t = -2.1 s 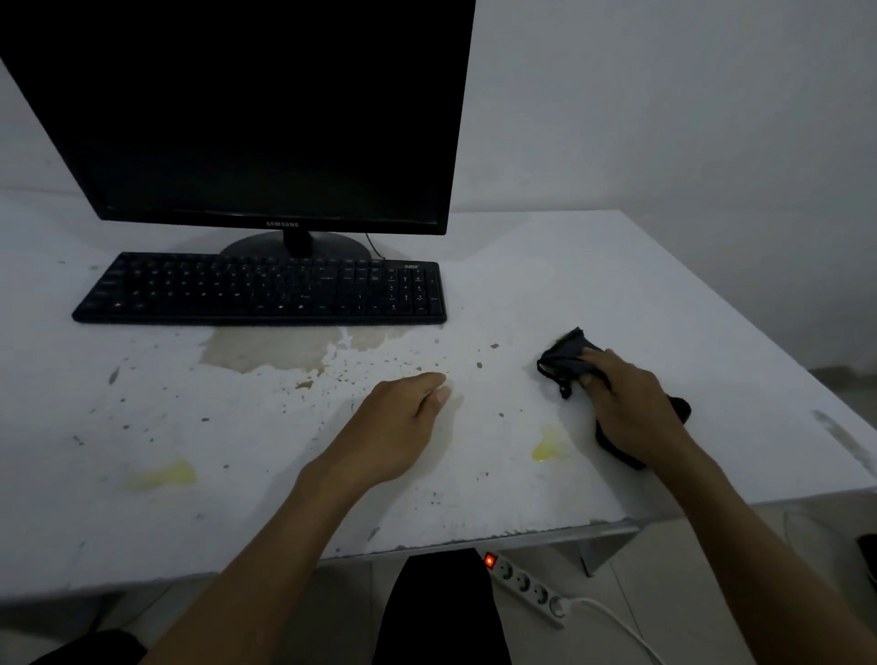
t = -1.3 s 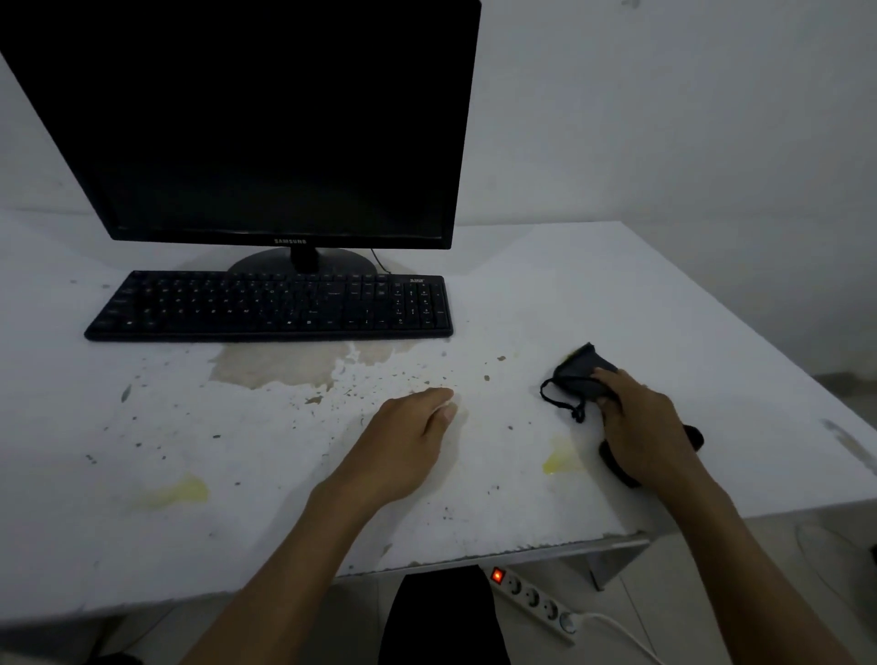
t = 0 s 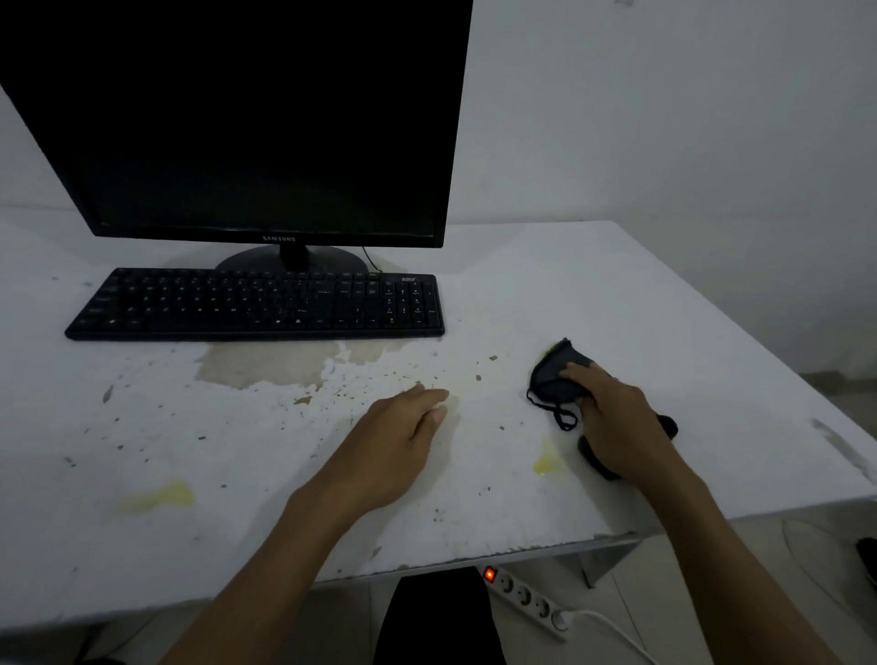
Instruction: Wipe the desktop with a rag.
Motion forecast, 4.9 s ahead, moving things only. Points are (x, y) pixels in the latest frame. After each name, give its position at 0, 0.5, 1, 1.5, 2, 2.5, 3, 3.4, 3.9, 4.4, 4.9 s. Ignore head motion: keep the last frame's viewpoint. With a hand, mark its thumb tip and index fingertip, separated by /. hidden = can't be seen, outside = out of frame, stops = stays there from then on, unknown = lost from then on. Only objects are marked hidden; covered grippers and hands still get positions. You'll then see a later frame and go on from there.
dark rag with drawstring: (578, 388) (571, 393) (568, 399) (585, 408) (530, 419) (470, 391) (504, 400) (544, 395) (567, 405) (544, 397) (576, 400)
left hand: (442, 403)/(448, 378) (371, 378)/(377, 374) (372, 376)/(386, 386) (412, 412)/(426, 377) (376, 474)/(390, 431) (335, 461)/(345, 416) (348, 489)/(354, 451) (345, 483)/(354, 450) (350, 469)/(358, 427) (363, 454)/(365, 419) (359, 465)/(364, 422)
right hand: (588, 398)/(564, 371) (578, 404)/(553, 378) (584, 415)/(555, 385) (600, 420)/(575, 392) (525, 428)/(515, 396) (461, 407)/(450, 374) (493, 412)/(478, 377) (549, 405)/(522, 372) (560, 414)/(546, 385) (534, 405)/(521, 377) (576, 413)/(567, 382)

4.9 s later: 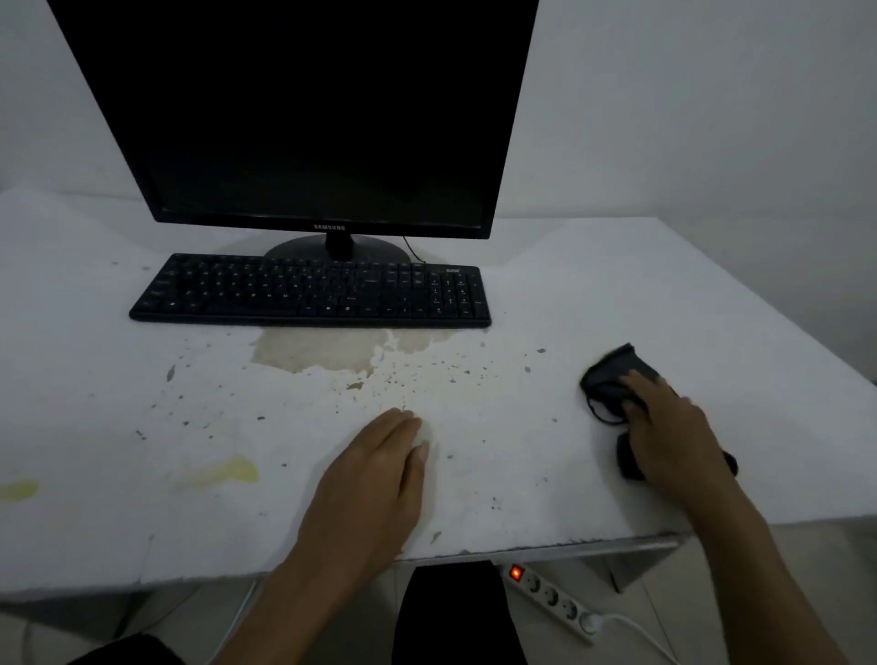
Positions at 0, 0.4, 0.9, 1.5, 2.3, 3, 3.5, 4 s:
dark rag with drawstring: (633, 394) (636, 412) (556, 399) (603, 393) (502, 395) (491, 433) (546, 384) (586, 378)
left hand: (426, 446)/(422, 406) (422, 444)/(421, 405) (418, 449)/(419, 409) (418, 448)/(421, 396) (415, 449)/(414, 413) (406, 436)/(412, 393) (404, 431)/(407, 386) (411, 445)/(418, 390)
right hand: (634, 406)/(622, 375) (646, 422)/(625, 387) (563, 410)/(542, 375) (606, 401)/(588, 371) (485, 406)/(466, 378) (494, 454)/(469, 422) (534, 395)/(524, 363) (576, 388)/(573, 355)

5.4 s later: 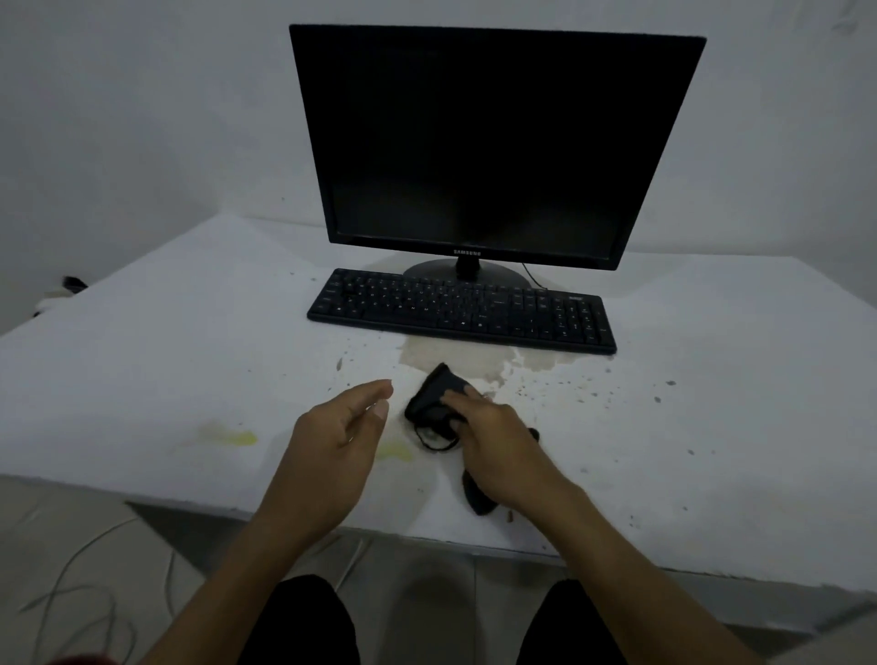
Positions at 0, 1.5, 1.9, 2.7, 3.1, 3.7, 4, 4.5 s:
dark rag with drawstring: (454, 418) (458, 424) (428, 424) (529, 419) (506, 440) (384, 442) (394, 448) (376, 450)
left hand: (381, 400)/(392, 375) (354, 433)/(362, 413) (317, 414)/(334, 389) (351, 429)/(348, 407) (355, 435)/(354, 413) (312, 405)/(324, 365) (449, 465)/(432, 408) (451, 484)/(416, 416)
right hand: (466, 421)/(443, 385) (465, 381)/(446, 366) (440, 381)/(421, 367) (519, 370)/(492, 369) (474, 462)/(448, 435) (343, 475)/(333, 420) (485, 425)/(469, 399) (489, 424)/(472, 392)

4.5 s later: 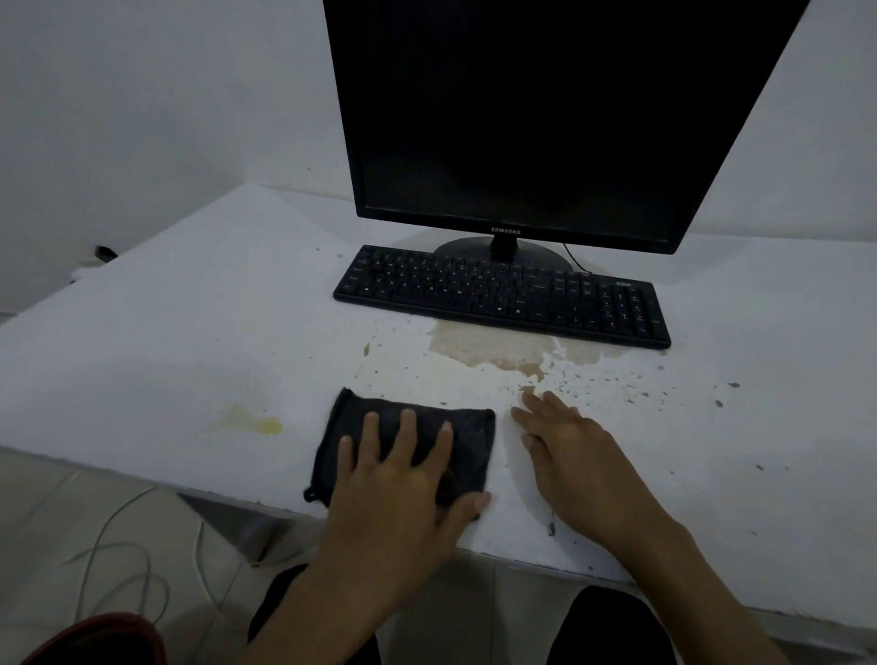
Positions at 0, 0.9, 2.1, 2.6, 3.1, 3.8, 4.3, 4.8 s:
dark rag with drawstring: (406, 448) (410, 452) (385, 401) (413, 457) (438, 456) (376, 383) (358, 357) (387, 399)
left hand: (489, 492)/(448, 410) (459, 470)/(449, 419) (410, 400)/(417, 412) (431, 468)/(450, 424) (455, 480)/(478, 446) (385, 385)/(395, 397) (362, 366)/(366, 374) (384, 425)/(392, 428)
right hand: (528, 423)/(509, 386) (525, 426)/(507, 390) (499, 412)/(489, 379) (512, 423)/(491, 377) (515, 411)/(489, 382) (506, 409)/(483, 380) (510, 412)/(483, 381) (509, 413)/(484, 387)

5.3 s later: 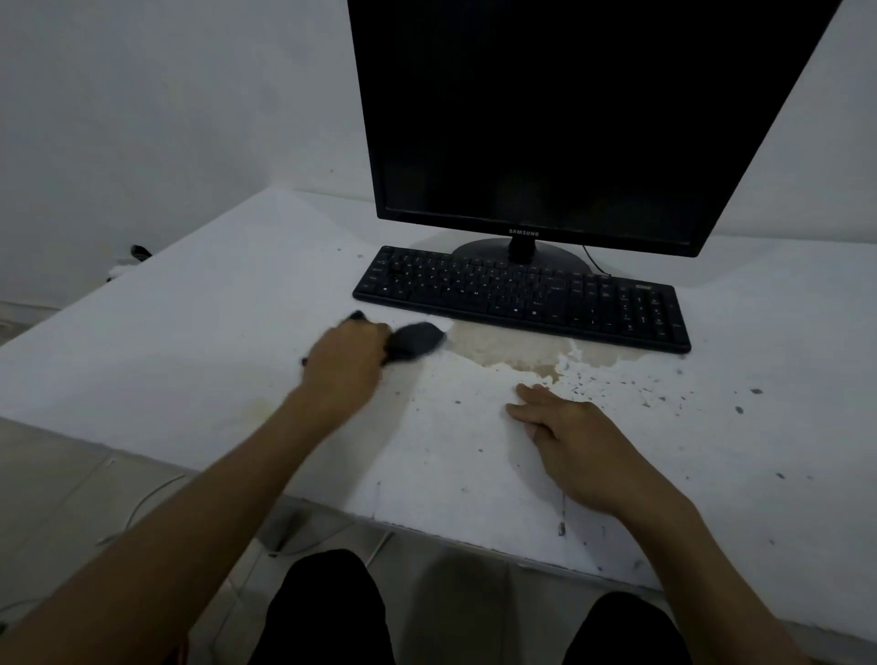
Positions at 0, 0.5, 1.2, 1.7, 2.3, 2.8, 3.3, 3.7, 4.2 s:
dark rag with drawstring: (375, 344) (398, 377) (405, 466) (254, 409) (192, 358) (136, 339) (199, 327) (238, 315) (176, 363)
left hand: (372, 343)/(378, 349) (390, 377)/(399, 374) (402, 521)/(424, 486) (234, 479)/(263, 434) (187, 378)/(211, 359) (134, 344)/(158, 327) (194, 333)/(221, 317) (229, 319)/(254, 309) (156, 383)/(183, 360)
right hand: (529, 417)/(505, 390) (526, 418)/(506, 389) (489, 448)/(483, 417) (456, 469)/(468, 437) (398, 360)/(409, 373) (396, 353)/(407, 368) (395, 355)/(401, 360) (390, 360)/(396, 347) (391, 362)/(401, 347)

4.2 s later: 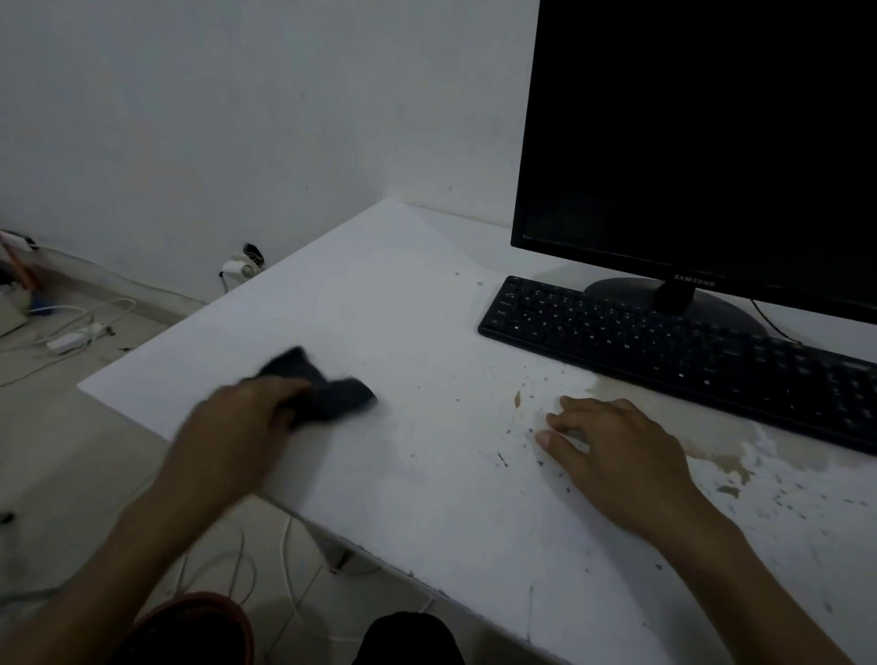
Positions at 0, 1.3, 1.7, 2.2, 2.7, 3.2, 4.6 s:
dark rag with drawstring: (302, 391) (428, 354) (413, 432) (312, 415) (309, 393) (224, 331) (306, 389)
left hand: (281, 411)/(308, 387) (412, 353)/(441, 343) (406, 465)/(435, 450) (298, 458)/(330, 428) (317, 417)/(338, 413) (219, 337)/(232, 338) (287, 408)/(315, 385)
right hand: (539, 426)/(542, 405) (573, 430)/(542, 407) (575, 423)/(544, 407) (566, 421)/(543, 411) (565, 424)/(545, 410) (560, 421)/(542, 411) (558, 425)/(545, 413)

